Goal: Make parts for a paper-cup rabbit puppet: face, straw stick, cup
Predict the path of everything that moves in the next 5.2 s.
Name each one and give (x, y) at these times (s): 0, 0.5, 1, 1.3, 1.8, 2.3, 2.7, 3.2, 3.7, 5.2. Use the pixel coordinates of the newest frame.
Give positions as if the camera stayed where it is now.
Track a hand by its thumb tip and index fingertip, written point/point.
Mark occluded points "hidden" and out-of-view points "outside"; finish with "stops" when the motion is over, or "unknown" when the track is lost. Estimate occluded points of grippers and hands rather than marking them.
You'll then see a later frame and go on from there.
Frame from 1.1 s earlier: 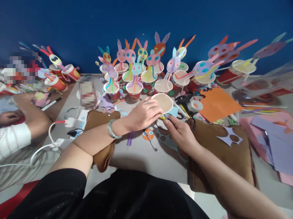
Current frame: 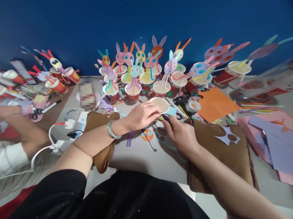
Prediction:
red paper cup: (160, 108) (161, 113) (161, 116) (163, 114) (164, 114) (163, 114) (164, 113) (163, 114) stops
dark pointed pen: (165, 118) (184, 114) (176, 117) (179, 117) (178, 119) (178, 118) (178, 119) (177, 119) stops
left hand: (161, 114)/(157, 116) (160, 111)/(156, 111) (158, 116)/(159, 112) (157, 121)/(165, 109) (156, 118)/(163, 109) (158, 111)/(161, 109) (156, 119)/(162, 110) (157, 118)/(161, 110) (157, 116)/(161, 109) (158, 114)/(157, 112)
right hand: (163, 120)/(168, 127) (165, 117)/(172, 117) (158, 123)/(163, 117) (159, 121)/(166, 114) (158, 121)/(167, 114) (158, 121)/(168, 116) (158, 122)/(168, 117) (156, 124)/(170, 120) (156, 123)/(168, 119) (156, 125)/(167, 119)

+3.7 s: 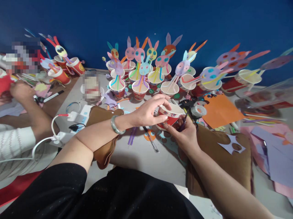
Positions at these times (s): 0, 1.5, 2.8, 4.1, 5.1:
red paper cup: (169, 116) (170, 117) (174, 117) (178, 104) (169, 106)
dark pointed pen: (184, 123) (183, 124) (188, 125) (183, 126) (177, 130)
left hand: (164, 116)/(170, 110) (165, 114)/(165, 112) (166, 127)/(167, 123) (176, 121)/(173, 94) (166, 117)/(168, 96)
right hand: (162, 124)/(174, 120) (162, 126)/(173, 120) (173, 127)/(173, 118) (166, 124)/(187, 106) (163, 127)/(177, 111)

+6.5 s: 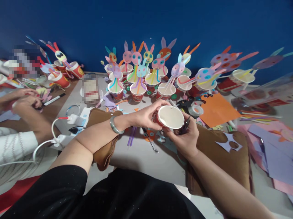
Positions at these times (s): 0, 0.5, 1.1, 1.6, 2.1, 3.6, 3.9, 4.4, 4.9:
red paper cup: (170, 118) (170, 118) (170, 117) (170, 116) (170, 116) (174, 114) (172, 114) (164, 115) (162, 116)
dark pointed pen: (186, 127) (184, 127) (184, 125) (183, 124) (183, 124) (188, 124) (188, 122) (199, 120) (170, 123)
left hand: (164, 132)/(171, 108) (165, 132)/(170, 108) (162, 125)/(171, 111) (162, 123)/(162, 123) (161, 125)/(163, 124) (166, 126)/(166, 124) (165, 124)/(165, 123) (164, 115)/(161, 115) (164, 115)/(160, 116)
right hand: (162, 126)/(176, 112) (163, 126)/(175, 112) (162, 125)/(173, 111) (162, 125)/(172, 111) (161, 125)/(172, 111) (166, 122)/(177, 110) (164, 123)/(176, 111) (187, 118)/(181, 115) (167, 126)/(166, 127)

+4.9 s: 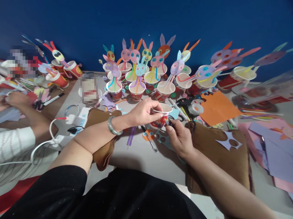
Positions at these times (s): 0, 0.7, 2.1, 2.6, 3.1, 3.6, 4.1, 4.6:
red paper cup: (161, 116) (161, 115) (160, 116) (159, 109) (158, 106) (160, 105) (168, 90) (174, 86)
dark pointed pen: (169, 122) (167, 120) (167, 119) (167, 119) (165, 120) (167, 117) (177, 102) (182, 104)
left hand: (163, 115)/(159, 116) (162, 114)/(159, 115) (163, 115)/(158, 116) (161, 113)/(157, 117) (161, 112)/(157, 117) (164, 110)/(160, 114) (175, 95)/(168, 100) (176, 98)/(176, 99)
right hand: (167, 125)/(165, 127) (165, 121)/(166, 129) (166, 121)/(168, 131) (165, 121)/(168, 128) (165, 118)/(167, 128) (167, 115)/(170, 125) (176, 102)/(176, 107) (180, 104)/(180, 114)

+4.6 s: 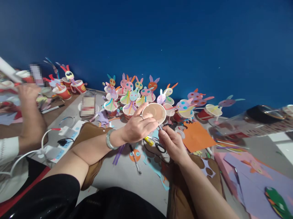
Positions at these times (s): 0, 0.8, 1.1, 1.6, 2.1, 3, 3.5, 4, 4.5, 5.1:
red paper cup: (154, 115) (152, 111) (150, 111) (151, 111) (151, 112) (152, 116) (151, 114) (151, 116) (149, 114) (146, 111)
dark pointed pen: (161, 129) (160, 127) (161, 126) (160, 125) (159, 125) (167, 125) (168, 123) (163, 129) (165, 125) (165, 133)
left hand: (155, 124)/(156, 125) (149, 122)/(151, 125) (148, 121)/(151, 125) (150, 122)/(151, 127) (152, 123)/(153, 124) (155, 135)/(155, 108) (157, 133)/(153, 107) (152, 134)/(153, 109) (155, 131)/(152, 108) (152, 127)/(152, 110)
right hand: (160, 130)/(160, 138) (157, 128)/(160, 137) (158, 127)/(161, 130) (155, 127)/(159, 132) (156, 126)/(160, 136) (162, 128)/(164, 132) (164, 126)/(165, 125) (162, 127)/(162, 138) (162, 126)/(162, 125) (166, 133)/(162, 143)

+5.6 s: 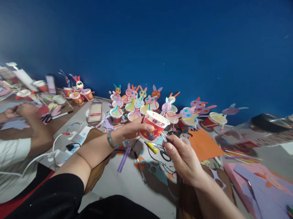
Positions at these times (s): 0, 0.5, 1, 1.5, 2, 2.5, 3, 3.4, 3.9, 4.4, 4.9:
red paper cup: (155, 125) (156, 127) (154, 122) (155, 121) (154, 123) (154, 122) (154, 119) (153, 118) (155, 123) (158, 132) (155, 128)
dark pointed pen: (165, 138) (184, 142) (165, 136) (164, 133) (160, 135) (164, 134) (168, 129) (168, 132) (180, 131) (180, 130) (175, 140)
left hand: (157, 130)/(160, 126) (156, 138)/(162, 125) (158, 130)/(160, 117) (158, 133)/(158, 113) (159, 136)/(156, 112) (155, 135)/(156, 110) (155, 131)/(154, 107) (158, 132)/(153, 109) (158, 137)/(155, 111) (157, 150)/(167, 120) (154, 147)/(162, 123)
right hand: (165, 142)/(165, 150) (181, 148)/(176, 150) (164, 138)/(165, 145) (163, 134)/(164, 146) (158, 136)/(162, 147) (161, 136)/(160, 137) (164, 131)/(165, 136) (164, 133)/(166, 138) (170, 132)/(169, 133) (168, 131)/(170, 136) (172, 132)/(174, 134)

